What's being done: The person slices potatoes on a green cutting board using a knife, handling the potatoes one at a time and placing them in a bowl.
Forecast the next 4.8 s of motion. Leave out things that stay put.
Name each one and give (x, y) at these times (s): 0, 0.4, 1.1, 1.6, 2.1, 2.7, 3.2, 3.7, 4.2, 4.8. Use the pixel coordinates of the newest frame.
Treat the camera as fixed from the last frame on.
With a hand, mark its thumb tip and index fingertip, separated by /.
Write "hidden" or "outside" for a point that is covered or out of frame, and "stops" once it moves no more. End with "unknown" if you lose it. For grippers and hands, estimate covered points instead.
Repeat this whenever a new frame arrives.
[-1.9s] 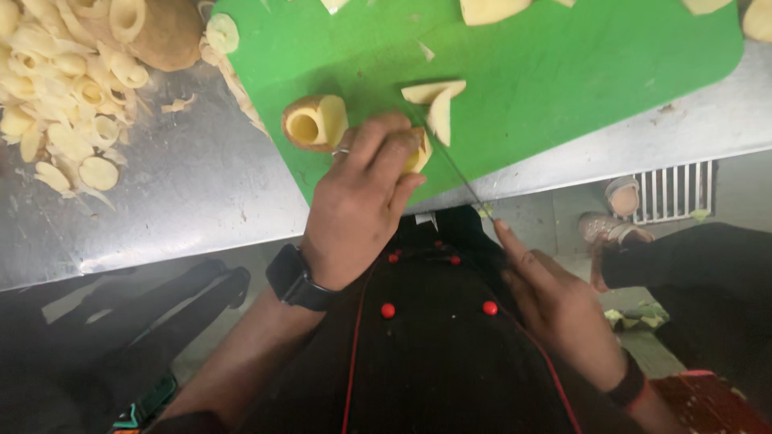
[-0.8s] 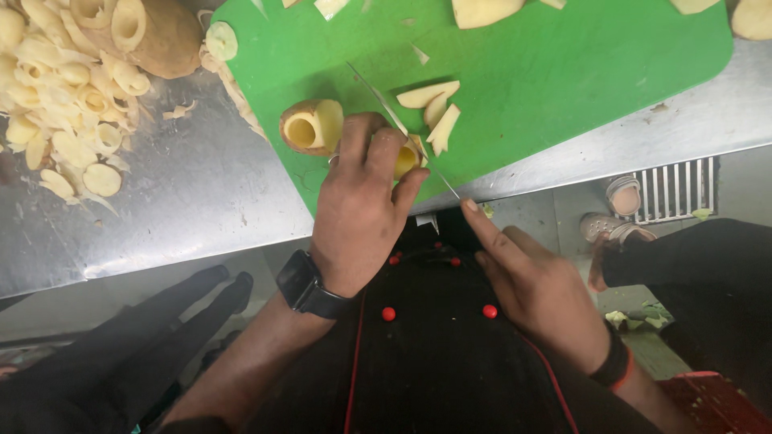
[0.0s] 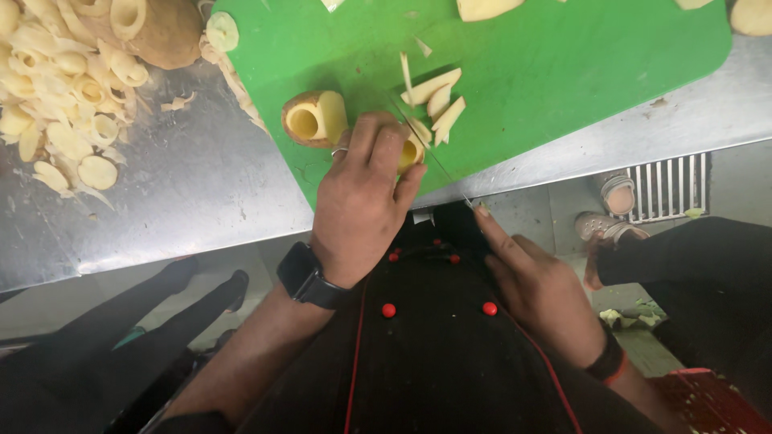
long thin knife: (444, 168) (449, 180) (426, 164) (424, 170) (434, 170) (426, 175) (455, 194) (450, 191) (455, 200) (451, 199)
hollowed potato: (409, 151) (408, 152) (405, 152) (401, 157) stops
left hand: (417, 171)/(405, 131) (415, 172)/(410, 139) (413, 171)/(402, 145) (415, 172)/(395, 137) (425, 187)/(388, 132) (414, 183)/(392, 145) (409, 182)/(397, 147) (412, 184)/(393, 154) (401, 184)/(400, 154) (394, 183)/(405, 160)
right hand: (488, 265)/(481, 205) (491, 282)/(491, 225) (482, 269)/(472, 211) (481, 274)/(470, 215) (486, 273)/(478, 212) (483, 276)/(472, 219) (504, 286)/(492, 232) (500, 288)/(489, 228) (496, 293)/(492, 234) (503, 297)/(488, 232)

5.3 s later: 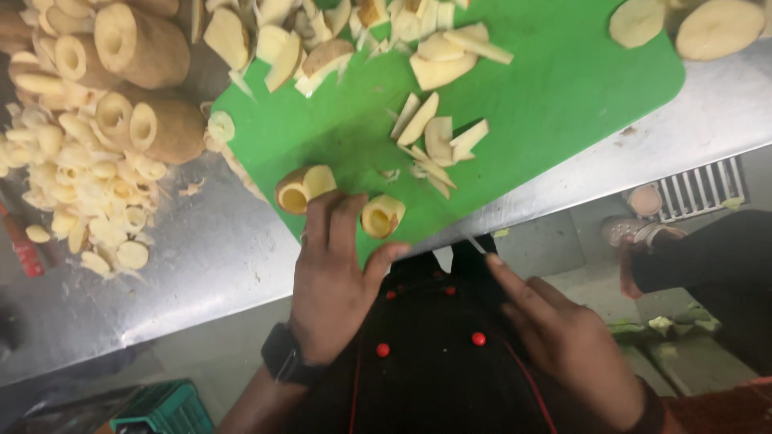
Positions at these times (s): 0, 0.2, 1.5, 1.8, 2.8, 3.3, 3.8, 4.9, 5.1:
long thin knife: (458, 229) (428, 229) (417, 236) (447, 222) (429, 234) (436, 209) (441, 205) (442, 222) (489, 236)
hollowed potato: (382, 216) (379, 215) (381, 210) (378, 212) (372, 210) (368, 222) (383, 214) (395, 200) (388, 216)
left hand: (400, 244)/(363, 195) (391, 235)/(372, 202) (387, 235)/(382, 210) (395, 245)/(368, 195) (366, 235)/(379, 207) (377, 235)/(349, 176) (396, 243)/(365, 218) (399, 220)/(387, 188) (388, 235)/(378, 192)
right hand: (509, 315)/(496, 258) (491, 323)/(467, 260) (488, 330)/(463, 272) (506, 314)/(490, 257) (496, 324)/(476, 267) (493, 297)/(479, 240) (487, 295)/(473, 238) (502, 312)/(486, 262) (533, 333)/(529, 278)

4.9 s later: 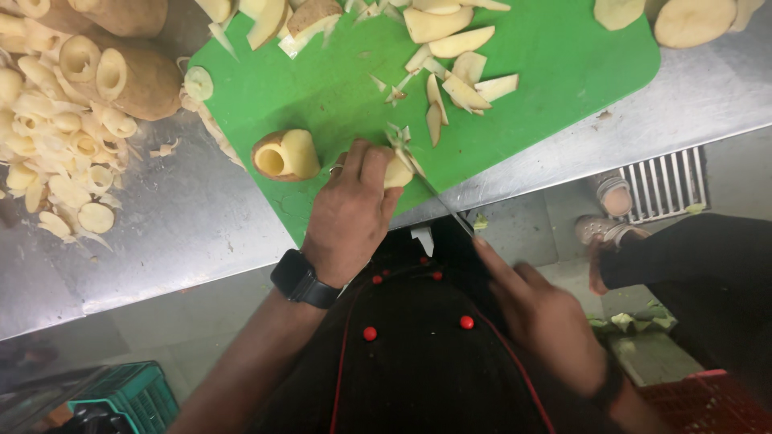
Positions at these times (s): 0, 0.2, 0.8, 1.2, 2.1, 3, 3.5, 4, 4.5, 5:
long thin knife: (440, 199) (486, 214) (487, 161) (557, 172) (768, 165) (723, 320) (742, 198) (705, 187) (473, 211) (424, 193)
hollowed potato: (396, 170) (388, 182) (379, 200) (383, 154) hidden hidden hidden (517, 3) (317, 215) (355, 190)
left hand: (398, 191)/(389, 155) (387, 203)/(381, 154) (383, 211)/(373, 177) (394, 168)/(383, 124) outside unknown
right hand: (495, 292)/(482, 239) (524, 313)/(524, 255) (525, 281)/(529, 209) (563, 294)/(594, 231) (646, 284)/(733, 230) (593, 354)/(658, 359) (620, 297)/(693, 270) (619, 307)/(689, 268) (532, 296)/(511, 248) (452, 293)/(454, 237)

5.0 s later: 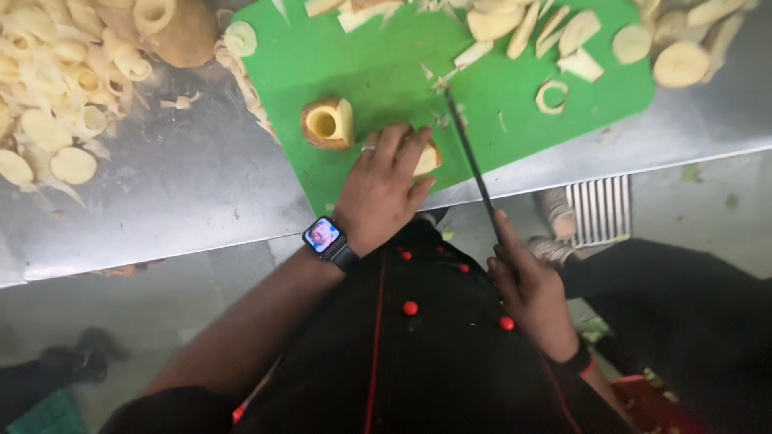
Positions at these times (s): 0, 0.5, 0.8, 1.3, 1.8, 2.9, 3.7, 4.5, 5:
long thin knife: (475, 171) (445, 170) (438, 165) (463, 172) (434, 168) (569, 141) (640, 140) (531, 127) (476, 150)
hollowed potato: (425, 158) (438, 152) (442, 149) (447, 143) (449, 143) (433, 133) hidden hidden hidden
hollowed potato: (327, 123) (327, 123) (327, 123) (327, 123) (327, 123) (327, 123) hidden (328, 146) (351, 134)
left hand: (427, 179)/(425, 132) (436, 173)/(440, 140) (439, 166)/(438, 144) (441, 165)/(442, 141) (446, 161)/(444, 143) (393, 92)/(425, 93) unknown
right hand: (491, 263)/(502, 210) (464, 259)/(474, 205) (458, 256)/(465, 205) (473, 263)/(492, 210) (458, 264)/(467, 206) (556, 273)/(596, 212) (601, 251)/(649, 208) (551, 214)/(560, 159) (494, 241)/(504, 188)

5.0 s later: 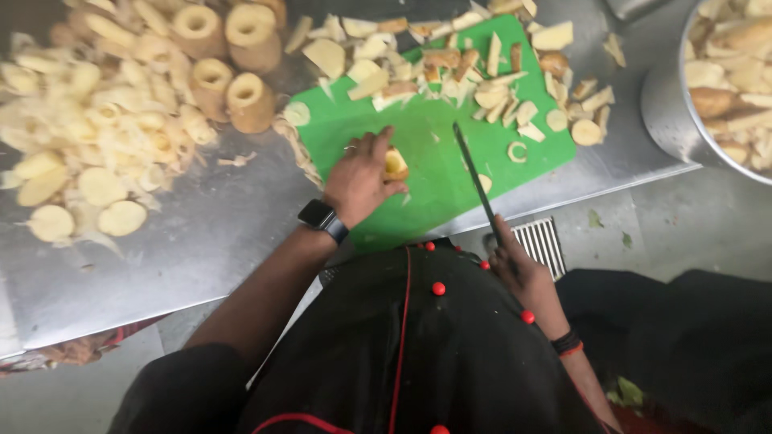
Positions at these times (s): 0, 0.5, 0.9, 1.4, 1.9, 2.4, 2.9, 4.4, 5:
long thin knife: (479, 188) (450, 193) (428, 181) (435, 226) (423, 210) (421, 197) (438, 203) (421, 221) (418, 215)
hollowed potato: (392, 164) (408, 172) (414, 175) (413, 180) (415, 180) (415, 181) (418, 174) (407, 183) (407, 186)
left hand: (404, 191)/(387, 129) (410, 193)/(409, 151) (419, 193)/(416, 159) (417, 195)/(424, 168) (419, 195)/(420, 165) (421, 199)/(422, 169) (431, 205)/(423, 160) (411, 199)/(412, 170) (412, 199)/(413, 171)
right hand: (493, 261)/(501, 217) (468, 268)/(471, 224) (453, 245)/(450, 197) (466, 292)/(464, 249) (452, 275)/(447, 230) (449, 270)/(449, 224) (463, 276)/(466, 229) (461, 292)/(453, 249) (459, 287)/(452, 244)

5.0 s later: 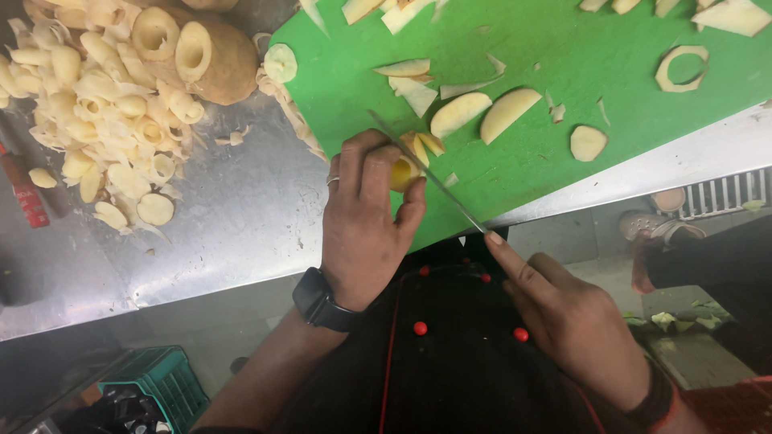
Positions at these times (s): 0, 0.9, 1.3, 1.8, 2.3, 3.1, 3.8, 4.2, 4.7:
long thin knife: (446, 192) (471, 219) (461, 210) (447, 201) (448, 198) (455, 212) (458, 212) (466, 228) (461, 230)
hollowed potato: (405, 168) (399, 174) (402, 171) (401, 171) (396, 171) (396, 174) (394, 182) (402, 183) (401, 182)
left hand: (416, 186)/(400, 151) (416, 208)/(390, 155) (405, 195)/(398, 160) (405, 192)/(398, 153) (406, 188)/(393, 152) (400, 195)/(395, 166) (401, 208)/(383, 160) (404, 205)/(394, 174) (402, 204)/(394, 175)
right hand: (512, 295)/(496, 240) (524, 316)/(514, 260) (520, 307)/(506, 250) (511, 298)/(494, 243) (511, 295)/(497, 237) (512, 309)/(500, 250) (517, 314)/(505, 256) (523, 324)/(512, 263) (524, 329)/(508, 267)

